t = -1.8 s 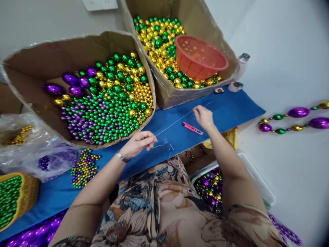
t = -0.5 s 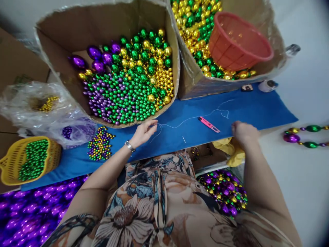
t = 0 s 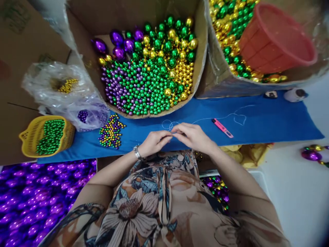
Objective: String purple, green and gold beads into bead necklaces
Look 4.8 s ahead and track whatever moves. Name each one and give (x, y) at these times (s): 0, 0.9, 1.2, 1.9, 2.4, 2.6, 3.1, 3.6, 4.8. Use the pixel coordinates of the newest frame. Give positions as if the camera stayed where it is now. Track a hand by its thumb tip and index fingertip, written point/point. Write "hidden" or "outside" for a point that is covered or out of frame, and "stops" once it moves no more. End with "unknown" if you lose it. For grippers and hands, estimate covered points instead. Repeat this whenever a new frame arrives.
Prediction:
white beading thread: (205, 119) (192, 116) (191, 116) (191, 116) (186, 118) (166, 131) (179, 126) (170, 131) (172, 131)
long beading needle: (171, 134) (155, 127) (156, 129) (155, 129) (154, 133) (157, 134) (139, 141) (124, 140) (125, 140)
left hand: (170, 138)/(173, 137) (155, 133)/(156, 132) (156, 134)/(156, 133) (155, 134)/(156, 133) (151, 135)/(153, 134) (151, 137)/(154, 135) (135, 143)/(137, 142) (111, 143)/(111, 139) (118, 143)/(119, 140)
right hand: (175, 134)/(172, 131) (160, 130)/(158, 130) (159, 128)/(157, 129) (157, 128)/(156, 128) (214, 103)/(219, 99) (174, 124)/(169, 117) (146, 139)/(143, 139) (131, 143)/(127, 141) (133, 144)/(127, 140)

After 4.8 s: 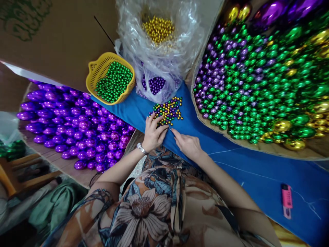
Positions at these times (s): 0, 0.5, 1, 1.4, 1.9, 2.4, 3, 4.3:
long beading needle: (171, 129) (173, 124) (174, 123) (173, 123) (173, 123) (173, 122) (181, 124) (177, 122)
short row of small purple, green and gold beads: hidden hidden hidden hidden hidden hidden (183, 129) (178, 124)
left hand: (166, 130)/(168, 127) (167, 125)/(168, 121) (168, 123)/(170, 119) (169, 123)/(172, 119) (170, 124)/(171, 121) (168, 121)/(170, 116) (172, 123)/(174, 119) (171, 123)/(174, 119)
right hand: (177, 139)/(172, 129) (178, 133)/(174, 125) (178, 132)/(175, 124) (179, 132)/(176, 125) (177, 131)/(174, 123) (177, 130)/(174, 123) (183, 132)/(181, 123) (182, 133)/(180, 125)

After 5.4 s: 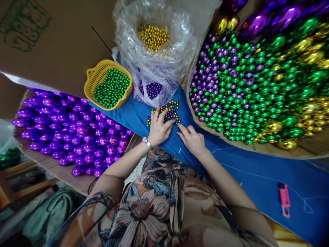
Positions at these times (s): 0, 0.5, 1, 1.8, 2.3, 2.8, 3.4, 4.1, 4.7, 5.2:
long beading needle: (177, 123) (173, 132) (173, 133) (169, 126) (169, 126) (168, 126) (169, 125) (173, 124) (179, 132) (178, 135)
short row of small purple, green and gold beads: (177, 123) (175, 134) (173, 134) hidden hidden hidden hidden (174, 126) (180, 132) (179, 135)
left hand: (172, 125)/(175, 121) (166, 132)/(168, 128) (167, 136)/(171, 132) (163, 129)/(165, 124) (163, 129)/(165, 124) (163, 128)/(165, 122) (164, 128)/(166, 123) (168, 127)/(171, 122) (168, 125)/(171, 121) (169, 129)/(166, 127)
right hand: (178, 133)/(178, 124) (179, 143)/(177, 134) (178, 143)/(175, 135) (174, 136)/(172, 128) (174, 136)/(171, 129) (174, 136)/(171, 129) (173, 135)/(171, 126) (175, 134)/(176, 123) (190, 140)/(186, 131) (189, 141)/(184, 134)

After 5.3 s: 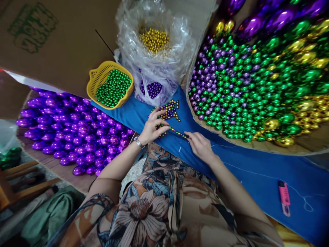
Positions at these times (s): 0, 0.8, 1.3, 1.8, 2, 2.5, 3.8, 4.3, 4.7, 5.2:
white beading thread: (239, 169) (244, 162) (242, 157) stops
long beading needle: (178, 133) (165, 126) (171, 131) (169, 130) (168, 130) (168, 134) (169, 126) stops
short row of small purple, green and gold beads: (179, 134) (199, 145) (214, 153) stops
left hand: (169, 127)/(167, 125) (160, 122)/(160, 125) (165, 133)/(165, 130) (165, 134)/(168, 130) (161, 133)/(164, 128) (161, 135)/(165, 131) (165, 131)/(166, 125) (162, 131)/(164, 126) stops
right hand: (190, 140)/(185, 133) (198, 147)/(199, 145) (178, 139)/(175, 133) (177, 138)/(171, 131) (177, 139)/(170, 131) (177, 141)/(170, 135) (176, 135)/(172, 128) stops

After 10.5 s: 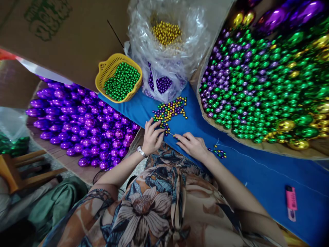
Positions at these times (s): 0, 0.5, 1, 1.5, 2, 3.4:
long beading needle: (172, 135) (169, 135) (168, 133) (167, 132) (168, 136) (176, 142)
right hand: (178, 143)/(175, 135) (174, 143)/(171, 136) (173, 141)/(170, 134) (172, 140)/(168, 132) (175, 144)/(171, 137) (188, 149)/(188, 148)

